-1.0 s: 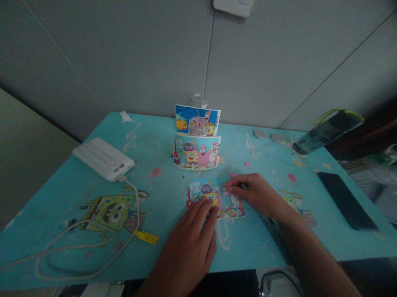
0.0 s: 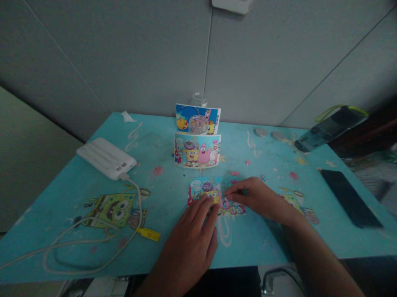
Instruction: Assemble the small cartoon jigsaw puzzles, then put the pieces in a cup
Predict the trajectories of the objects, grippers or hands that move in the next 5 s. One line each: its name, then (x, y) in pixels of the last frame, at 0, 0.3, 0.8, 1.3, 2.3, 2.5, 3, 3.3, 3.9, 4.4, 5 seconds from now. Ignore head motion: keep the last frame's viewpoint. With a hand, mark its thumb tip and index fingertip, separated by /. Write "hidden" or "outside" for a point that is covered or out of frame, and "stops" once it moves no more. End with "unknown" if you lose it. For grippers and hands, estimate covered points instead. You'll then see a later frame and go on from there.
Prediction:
small pale pink patterned jigsaw piece: (225, 197) (224, 196) (224, 197) (225, 187) (224, 184) (222, 185) (222, 183) (223, 184) (247, 168) (245, 174) (245, 174)
right hand: (229, 197)/(226, 201) (228, 198)/(225, 201) (229, 198)/(227, 201) (229, 185)/(230, 191) (227, 182)/(225, 185) (226, 181)/(224, 183) (223, 188)/(221, 182) (222, 190)/(222, 184) (252, 166)/(248, 165) (255, 166)/(249, 165) (239, 174)/(234, 173)

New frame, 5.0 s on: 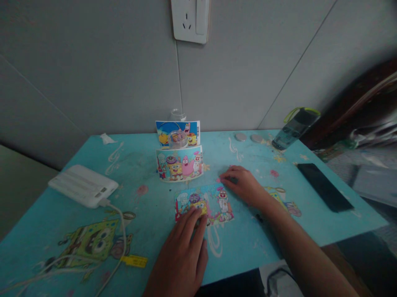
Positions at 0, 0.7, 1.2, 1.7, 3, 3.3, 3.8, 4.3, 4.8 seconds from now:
small pink jigsaw piece: (220, 180) (222, 179) (218, 203) (212, 212) stops
small pink and blue jigsaw piece: hidden hidden hidden hidden (251, 203) (249, 203) (226, 198) (208, 194) (207, 195)
right hand: (224, 181)/(220, 180) (224, 179)/(223, 181) (220, 208)/(215, 205) (216, 212)/(211, 210) (259, 208)/(255, 203) (251, 204)/(250, 200) (229, 199)/(227, 200) (211, 193)/(206, 194) (209, 193)/(208, 193)

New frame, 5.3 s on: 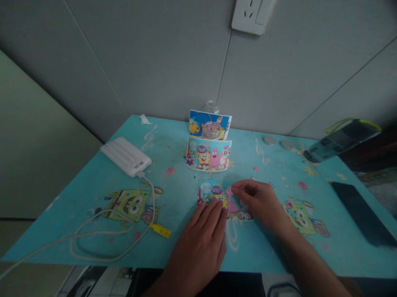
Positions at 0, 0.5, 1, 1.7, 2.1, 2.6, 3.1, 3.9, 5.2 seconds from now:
small pink and blue jigsaw piece: (231, 191) (230, 197) (229, 196) (240, 189) (237, 187) (240, 185) (237, 187) (243, 185) (240, 193)
left hand: (225, 235)/(230, 211) (221, 249)/(223, 244) (219, 229)/(223, 207) (217, 230)/(223, 207) stops
right hand: (235, 189)/(232, 190) (231, 195)/(229, 196) (230, 195)/(228, 196) (245, 187)/(237, 180) (243, 187)/(239, 184) (245, 186)/(241, 179) (242, 187)/(241, 184) (248, 184)/(242, 178) (242, 197)/(238, 195)

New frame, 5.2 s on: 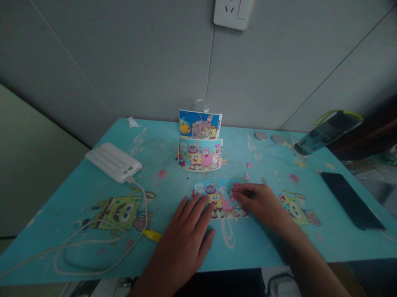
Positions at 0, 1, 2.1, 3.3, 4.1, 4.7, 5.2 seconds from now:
small pale pink patterned jigsaw piece: (247, 177) (247, 177) (248, 177) (228, 192) (223, 191) (224, 192) (235, 186)
right hand: (235, 194)/(232, 193) (234, 197)/(230, 195) (247, 179)/(247, 175) (231, 192)/(227, 192) (229, 192)/(224, 191) (225, 197)/(222, 189) (239, 186)/(235, 184)

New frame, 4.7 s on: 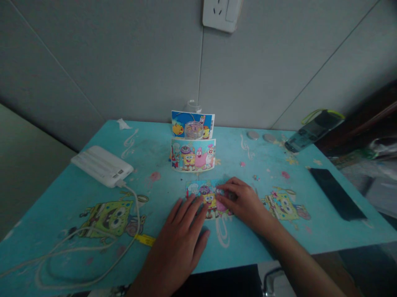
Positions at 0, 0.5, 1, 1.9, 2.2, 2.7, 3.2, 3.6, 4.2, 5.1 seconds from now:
small pale pink patterned jigsaw piece: (218, 191) (228, 185) (242, 178) stops
small bright pink jigsaw piece: (275, 196) (275, 196) (280, 188) (245, 196) (223, 195) (220, 195) stops
right hand: (219, 197)/(216, 189) (232, 185)/(228, 184) (269, 182)/(266, 177) (251, 195)/(247, 194) (226, 194)/(223, 197) (225, 194)/(221, 193) (225, 195)/(223, 196) (225, 202)/(220, 200) (231, 208)/(222, 198) (230, 210)/(221, 198)

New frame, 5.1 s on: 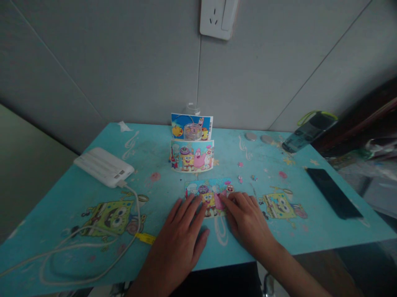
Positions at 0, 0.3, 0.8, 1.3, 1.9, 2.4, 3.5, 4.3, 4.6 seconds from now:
small pale pink patterned jigsaw piece: (240, 179) (240, 179) (239, 178) (218, 185) (217, 186) stops
right hand: (229, 209)/(220, 197) (242, 193)/(234, 184) (240, 180)/(240, 177) (219, 184)/(220, 185) (219, 185)/(217, 186) (220, 184)/(217, 185) (225, 200)/(217, 191) (229, 194)/(221, 186) (220, 192)/(215, 184)

